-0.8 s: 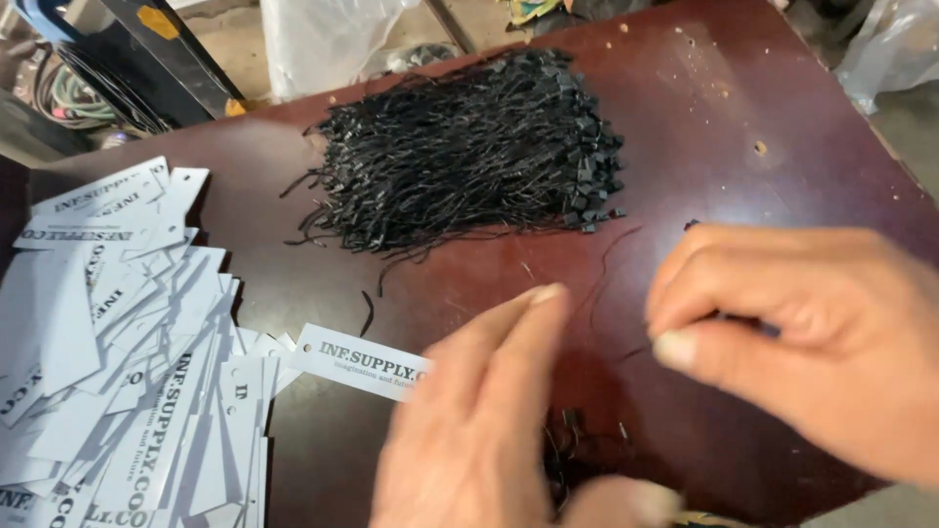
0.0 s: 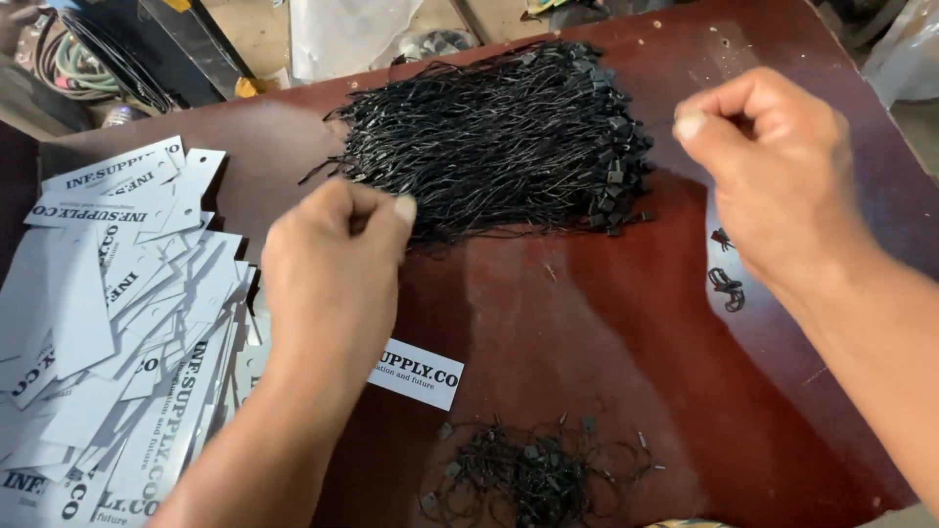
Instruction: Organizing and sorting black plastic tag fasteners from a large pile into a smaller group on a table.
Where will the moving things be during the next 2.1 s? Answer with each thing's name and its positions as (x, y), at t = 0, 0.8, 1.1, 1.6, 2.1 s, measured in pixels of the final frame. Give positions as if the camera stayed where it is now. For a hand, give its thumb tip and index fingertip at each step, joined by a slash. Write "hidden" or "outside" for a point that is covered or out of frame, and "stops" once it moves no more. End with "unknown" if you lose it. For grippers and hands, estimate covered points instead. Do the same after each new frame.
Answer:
black string tag fastener: (543, 164) (513, 126) hidden hidden hidden
small tangled bunch of black tag fasteners: (525, 469) (525, 469) (525, 469) (539, 470) (567, 424)
left hand: (399, 202)/(400, 236) (380, 153)/(382, 157) (420, 325)/(420, 310) (506, 453)/(500, 432) (553, 416)/(559, 379)
right hand: (692, 126)/(685, 129) (651, 101)/(640, 90) (680, 261)/(663, 236) (596, 429)/(587, 423) (646, 349)/(656, 359)

